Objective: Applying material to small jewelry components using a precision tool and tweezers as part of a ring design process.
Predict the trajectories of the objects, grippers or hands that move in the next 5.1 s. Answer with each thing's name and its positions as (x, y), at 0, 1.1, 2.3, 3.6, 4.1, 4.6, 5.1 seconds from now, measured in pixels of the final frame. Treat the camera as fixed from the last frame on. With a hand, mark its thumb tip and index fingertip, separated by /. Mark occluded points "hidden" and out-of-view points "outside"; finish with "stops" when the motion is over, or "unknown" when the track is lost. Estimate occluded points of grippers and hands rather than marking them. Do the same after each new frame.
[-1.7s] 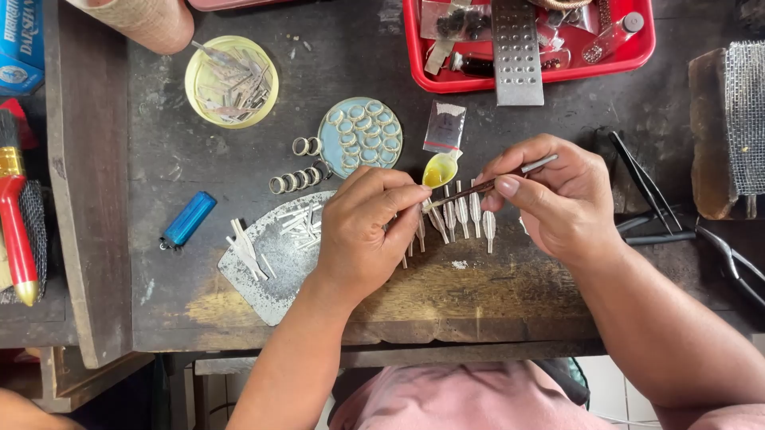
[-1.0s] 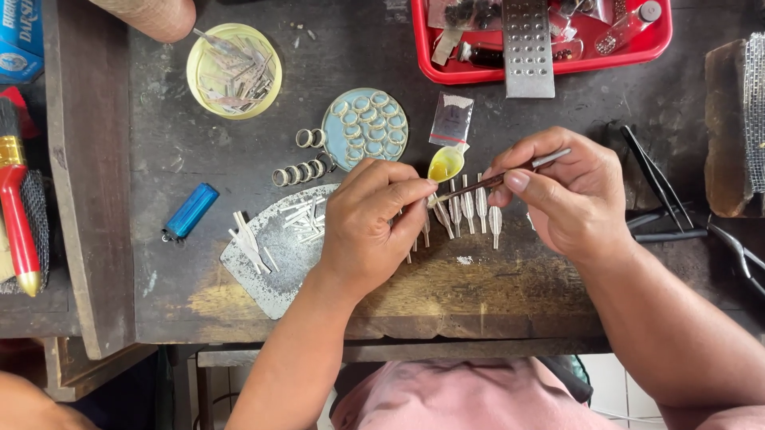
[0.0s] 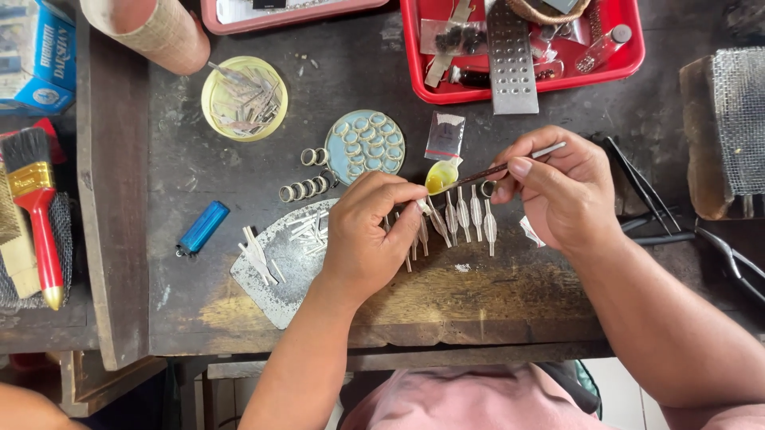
small silver ring: (424, 207) (423, 205) (449, 298) (456, 297) stops
thin brown brush with silver end: (498, 168) (525, 162) (534, 285) (519, 273) (536, 278) (518, 284) (517, 285)
left hand: (420, 202)/(425, 193) (418, 205)/(421, 194) (443, 292)/(454, 283) (452, 287)/(460, 282) stops
right hand: (513, 163)/(512, 161) (540, 153)/(537, 157) (545, 280)/(543, 282) (521, 272)/(518, 266) (548, 270)/(545, 273) (528, 281)/(521, 280) (526, 284)/(520, 279)

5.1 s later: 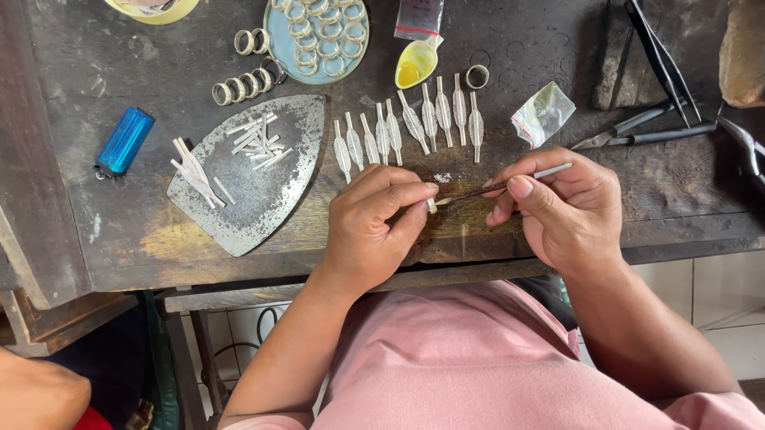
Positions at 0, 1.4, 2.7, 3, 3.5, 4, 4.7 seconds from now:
thin brown brush with silver end: (503, 185) (504, 190) (506, 188) (508, 188) (508, 189) (508, 191) (518, 178)
right hand: (514, 182)/(507, 179) (513, 191)/(506, 180) (517, 190)/(511, 179) (519, 190)/(513, 179) (520, 192)/(512, 180) (518, 192)/(515, 183) (540, 177)/(529, 174)

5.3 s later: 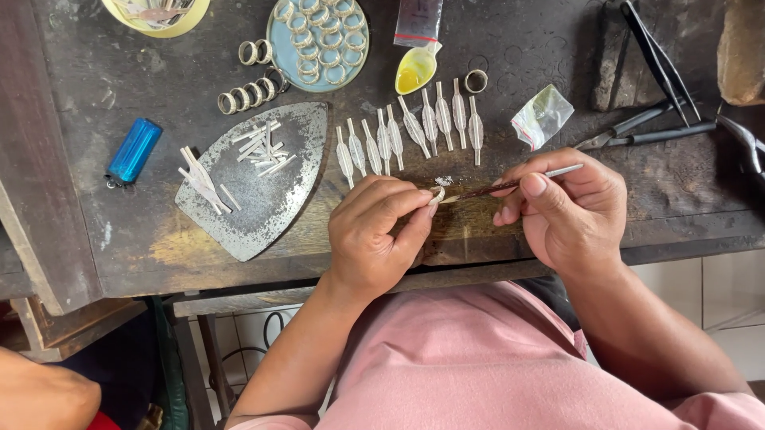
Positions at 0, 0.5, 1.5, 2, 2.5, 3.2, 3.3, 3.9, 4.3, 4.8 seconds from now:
thin brown brush with silver end: (512, 183) (511, 185) (512, 184) (515, 182) (513, 182) (516, 183) (517, 184) (515, 185) (528, 168) (505, 167)
right hand: (529, 181)/(517, 181) (528, 181)/(519, 180) (527, 181)/(517, 181) (530, 178)/(521, 178) (527, 179)/(516, 179) (530, 179)/(523, 179) (531, 181)/(523, 180) (530, 179)/(522, 182) (534, 161)/(533, 161) (506, 164)/(506, 162)

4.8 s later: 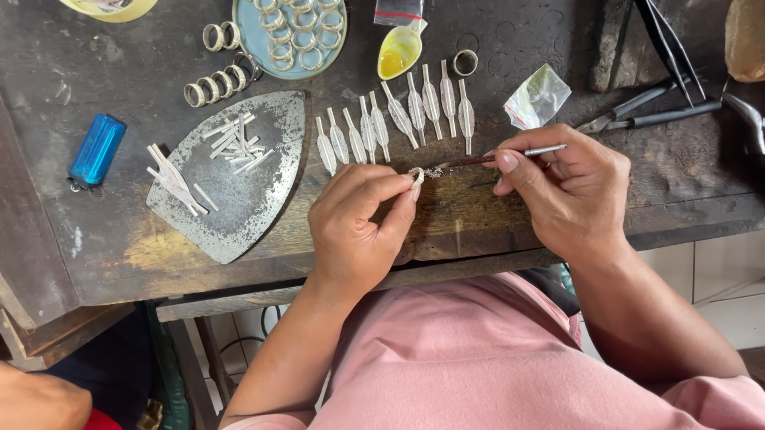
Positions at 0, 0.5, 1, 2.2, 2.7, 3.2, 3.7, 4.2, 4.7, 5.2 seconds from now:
small silver ring: (416, 177) (417, 177) (417, 177) (413, 180) (414, 180) (416, 179) (414, 178) (394, 179) (394, 203) (394, 212)
thin brown brush with silver end: (498, 156) (509, 162) (498, 166) (497, 162) (496, 160) (497, 162) (515, 159) stops
left hand: (413, 181)/(412, 185) (415, 184)/(415, 189) (411, 184)/(413, 189) (422, 192)/(409, 192) (422, 192)/(411, 192) (420, 190)/(410, 189) (418, 190)/(410, 187) (398, 195)/(389, 188) (410, 214)/(393, 215) (410, 221)/(397, 223)
right hand: (500, 154)/(500, 151) (523, 160)/(512, 157) (504, 166)/(499, 160) (519, 156)/(505, 157) (518, 155)/(503, 155) (518, 158)/(503, 158) (540, 153)/(521, 157) (531, 152)/(516, 153) (529, 153)/(520, 154) (531, 159)/(521, 154)

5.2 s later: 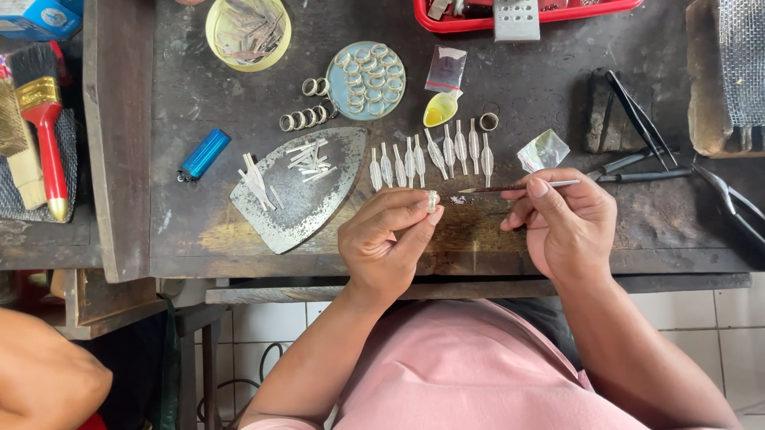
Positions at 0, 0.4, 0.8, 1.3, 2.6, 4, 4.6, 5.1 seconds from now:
small silver ring: (432, 201) (432, 186) (440, 181) (445, 174) (450, 192) stops
thin brown brush with silver end: (519, 186) (541, 184) (616, 135) (680, 107) (575, 202) (537, 201) (535, 205) (536, 208)
black tweezers: (642, 119) (642, 119) (642, 119) (642, 119) (570, 213) (527, 215) stops
left hand: (442, 211)/(433, 207) (437, 199)/(432, 191) (443, 191)/(442, 187) (446, 182)/(441, 178) (454, 207)/(447, 203) (450, 202)/(443, 203) (448, 201)/(442, 202) (442, 204)/(440, 204)
right hand: (535, 185)/(528, 183) (530, 196)/(538, 185) (602, 147)/(603, 117) (672, 105)/(650, 93) (545, 224)/(549, 200) (506, 223)/(517, 205) stops

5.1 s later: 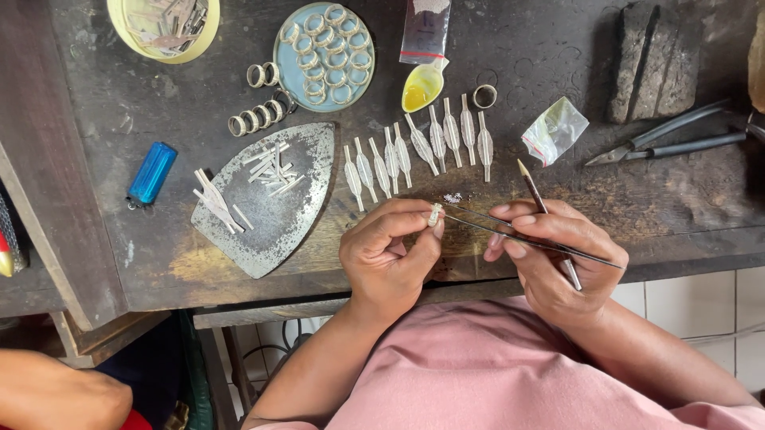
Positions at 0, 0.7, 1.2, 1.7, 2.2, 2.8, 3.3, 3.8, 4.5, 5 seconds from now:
small silver ring: (435, 214) (435, 214) (437, 218) (442, 234) (451, 233) stops
thin brown brush with silver end: (549, 225) (547, 227) (572, 223) (605, 223) (599, 223) (567, 223) (565, 221) (567, 222) stops
black tweezers: (534, 238) (532, 240) (567, 239) (593, 230) (595, 230) (556, 234) (554, 234) (560, 236) stops
left hand: (432, 222)/(429, 229) (436, 219)/(430, 226) (436, 223)/(433, 215) (439, 231)/(442, 221) (450, 235)/(445, 233) (461, 240)/(446, 246) (461, 240)/(449, 240) stops
right hand: (508, 240)/(522, 227) (504, 245)/(518, 233) (539, 254)/(549, 227) (583, 245)/(580, 219) (583, 243)/(573, 219) (543, 252)/(544, 228) (538, 250)/(540, 229) (538, 252)/(541, 231) stops

